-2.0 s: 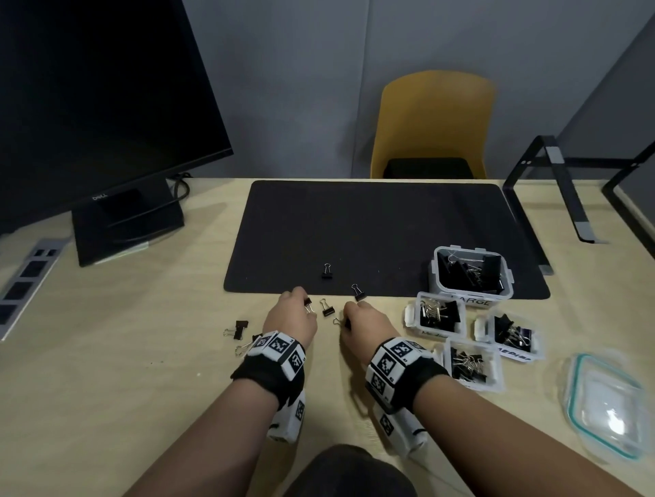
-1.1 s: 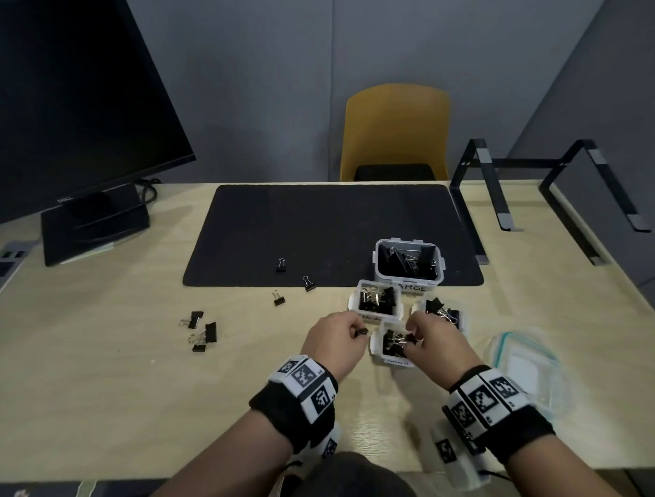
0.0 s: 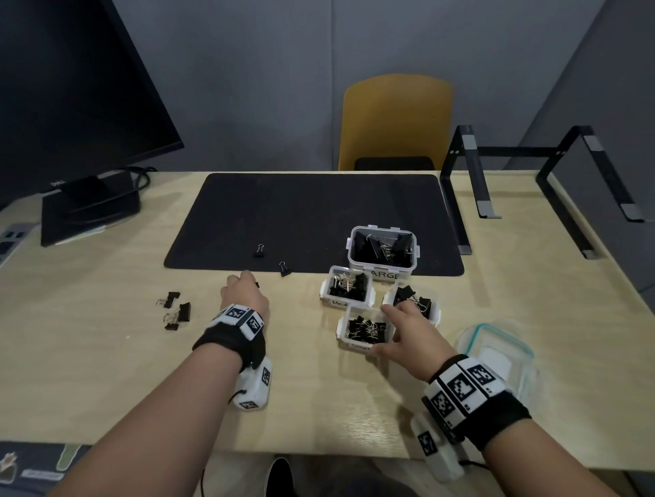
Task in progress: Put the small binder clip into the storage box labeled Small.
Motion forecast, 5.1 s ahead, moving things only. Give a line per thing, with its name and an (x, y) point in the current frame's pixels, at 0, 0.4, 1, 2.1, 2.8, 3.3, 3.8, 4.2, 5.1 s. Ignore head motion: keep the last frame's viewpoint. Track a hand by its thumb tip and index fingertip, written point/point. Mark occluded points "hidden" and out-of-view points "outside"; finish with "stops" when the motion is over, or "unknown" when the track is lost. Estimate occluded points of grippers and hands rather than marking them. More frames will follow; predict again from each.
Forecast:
small black binder clip: (257, 285) (276, 300) (289, 302) hidden hidden hidden hidden hidden hidden
small black binder clip: (285, 270) (285, 270) (285, 270) (288, 271) (343, 302) hidden hidden hidden hidden
left hand: (249, 295)/(250, 286) (270, 305)/(264, 298) (287, 302)/(284, 301) (284, 276)/(284, 270) (343, 301)/(345, 291) (292, 260)/(285, 244) (267, 256)/(267, 250) (273, 269)/(281, 266) (342, 315)/(347, 307)

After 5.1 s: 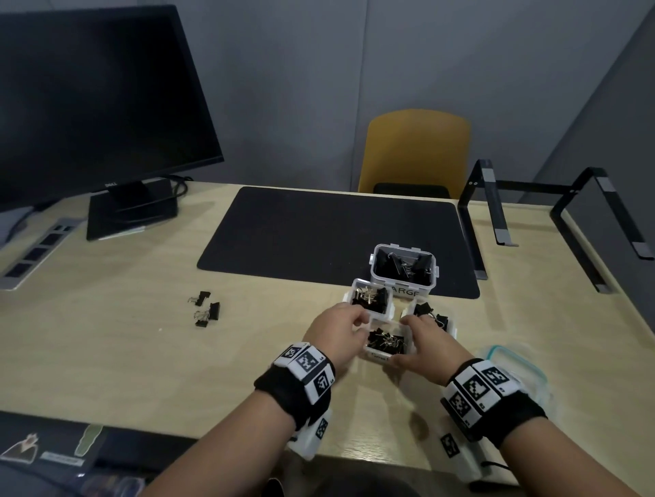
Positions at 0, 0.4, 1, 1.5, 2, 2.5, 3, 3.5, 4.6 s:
small black binder clip: (199, 301) (199, 301) hidden hidden (199, 302) (192, 301) (194, 300) (198, 296) (304, 309)
small black binder clip: (205, 294) (205, 294) (205, 294) (205, 294) (205, 294) (205, 297) (206, 298) (211, 296) (377, 320)
left hand: (365, 324)/(370, 317) (273, 321)/(275, 316) (196, 319)/(204, 309) (202, 299)/(193, 296) (201, 301)/(198, 295) (195, 301)/(191, 294) (192, 298)/(198, 286) (192, 296)/(196, 292) (299, 313)/(298, 312)
right hand: (385, 358)/(397, 317) (343, 331)/(348, 307) (251, 338)/(250, 326) (228, 324)/(228, 310) (218, 295)/(219, 285) (217, 294)/(215, 286) (210, 298)/(205, 292) (212, 297)/(216, 292) (375, 326)/(377, 317)

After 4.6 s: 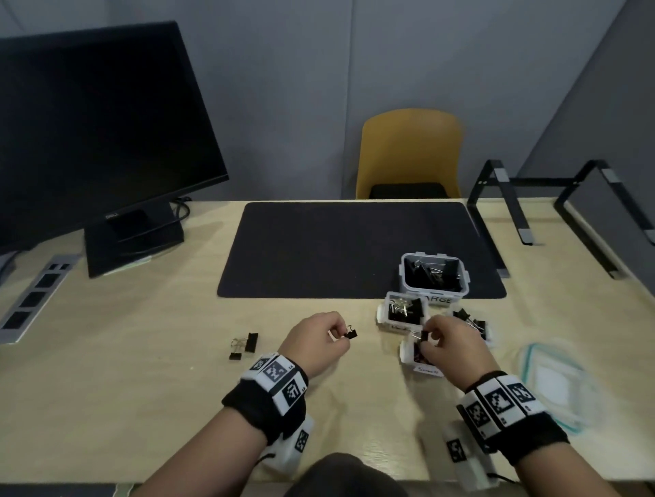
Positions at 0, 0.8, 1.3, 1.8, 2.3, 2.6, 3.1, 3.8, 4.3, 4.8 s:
small black binder clip: (234, 355) (234, 355) (234, 355) (234, 355) (230, 345) (229, 343) (255, 339) (378, 344) hidden hidden
medium black binder clip: (251, 342) (251, 342) (251, 342) (251, 342) (252, 341) (258, 336) (301, 323) (417, 340) (475, 326) (495, 313)
left hand: (346, 338)/(345, 337) (416, 344)/(416, 333) (297, 360)/(296, 356) (241, 357)/(223, 354) (232, 347)/(231, 339) (230, 345)/(228, 339) (254, 345)/(255, 338) (378, 349)/(380, 342) (429, 352)/(423, 337) (446, 335)/(445, 326)
right hand: (422, 341)/(421, 331) (454, 357)/(449, 346) (375, 356)/(368, 346) (293, 368)/(287, 356) (247, 351)/(246, 324) (253, 343)/(254, 324) (299, 330)/(298, 318) (419, 351)/(417, 340) (474, 336)/(477, 327) (500, 322)/(498, 313)

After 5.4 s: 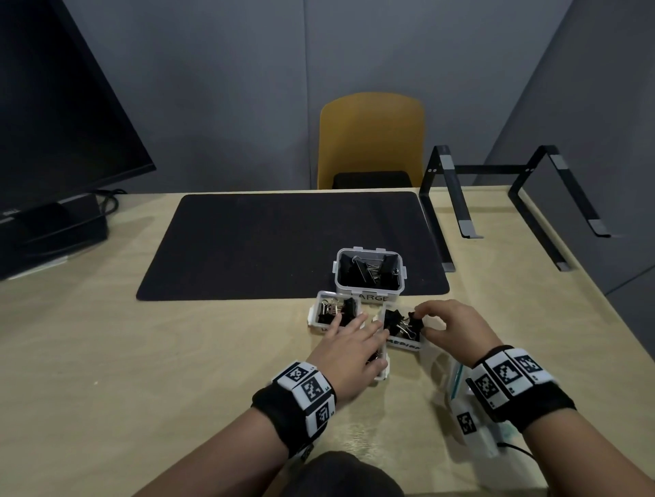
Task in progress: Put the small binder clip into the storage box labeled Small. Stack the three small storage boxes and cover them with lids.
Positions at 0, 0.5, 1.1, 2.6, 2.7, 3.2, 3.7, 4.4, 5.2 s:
small storage box labeled Medium: (336, 312) (336, 312) (336, 312) (336, 312) (336, 313) (330, 315) (335, 307) (405, 308) (403, 322)
small storage box labeled MEDIUM: (402, 328) (402, 328) (402, 328) (402, 328) (399, 326) (399, 328) (390, 330) (389, 336) (392, 344)
left hand: (387, 355)/(389, 323) (395, 354)/(398, 319) (395, 348)/(392, 311) (312, 326)/(312, 291) (317, 327)/(316, 286) (323, 334)/(320, 289) (323, 321)/(329, 279) (364, 314)/(368, 288) (365, 334)/(377, 303)
right hand: (423, 328)/(414, 318) (410, 332)/(410, 322) (412, 329)/(412, 312) (409, 313)/(398, 302) (412, 317)/(401, 303) (410, 341)/(407, 305) (376, 325)/(384, 282) (403, 332)/(412, 285) (398, 342)/(407, 290)

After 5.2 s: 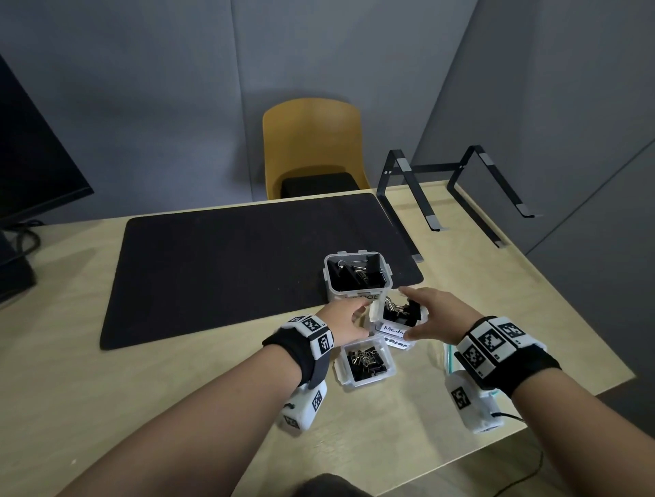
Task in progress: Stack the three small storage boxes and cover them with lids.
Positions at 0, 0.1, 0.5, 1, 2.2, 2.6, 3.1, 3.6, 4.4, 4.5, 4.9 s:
small storage box labeled Medium: (399, 315) (400, 312) (415, 305) (408, 308) (373, 323) stops
small storage box labeled MEDIUM: (395, 337) (395, 337) (396, 329) (379, 333) (371, 348) stops
left hand: (369, 333)/(370, 302) (374, 332)/(374, 302) (389, 340)/(383, 295) (371, 343)/(367, 304) (363, 354)/(356, 312) (366, 351)/(351, 310) (345, 327)/(347, 320) (335, 321)/(349, 314) (358, 311)/(359, 285) (380, 327)/(375, 287) (383, 337)/(378, 296)
right hand: (403, 335)/(399, 285) (405, 334)/(402, 285) (420, 328)/(418, 282) (410, 330)/(413, 288) (378, 346)/(371, 294) (378, 346)/(371, 296) (379, 348)/(370, 297) (379, 349)/(371, 298) (378, 348)/(370, 296) (378, 351)/(374, 294) (398, 359)/(384, 323)

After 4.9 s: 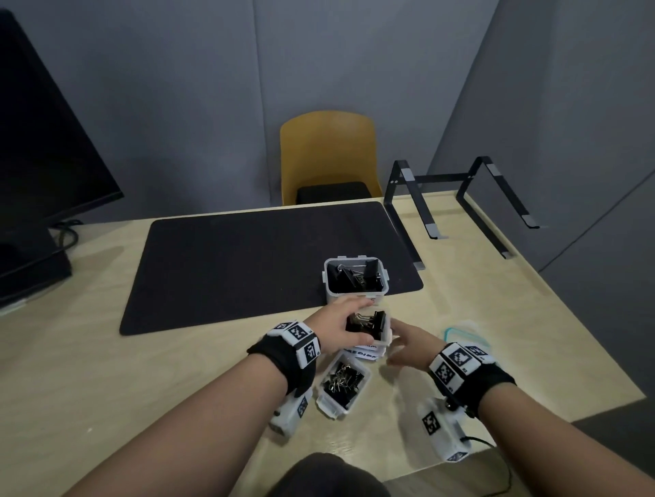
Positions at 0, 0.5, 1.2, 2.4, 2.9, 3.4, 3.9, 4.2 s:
small storage box labeled MEDIUM: (365, 350) (365, 351) (366, 351) (360, 349) (356, 346) (352, 344) (360, 348) (360, 349)
small storage box labeled Small: (343, 384) (343, 384) (343, 384) (343, 384) (341, 386) (368, 371) (368, 306) (365, 308)
left hand: (373, 338)/(371, 299) (372, 338)/(372, 302) (370, 337)/(370, 301) (364, 341)/(351, 288) (356, 339)/(354, 297) (358, 338)/(354, 303) (359, 344)/(356, 304) (361, 344)/(356, 305)
right hand: (388, 361)/(377, 326) (388, 326)/(392, 329) (393, 334)/(393, 329) (371, 359)/(362, 350) (371, 387)/(331, 348) (382, 389)/(363, 340) (372, 327)/(372, 276) (371, 328)/(368, 278)

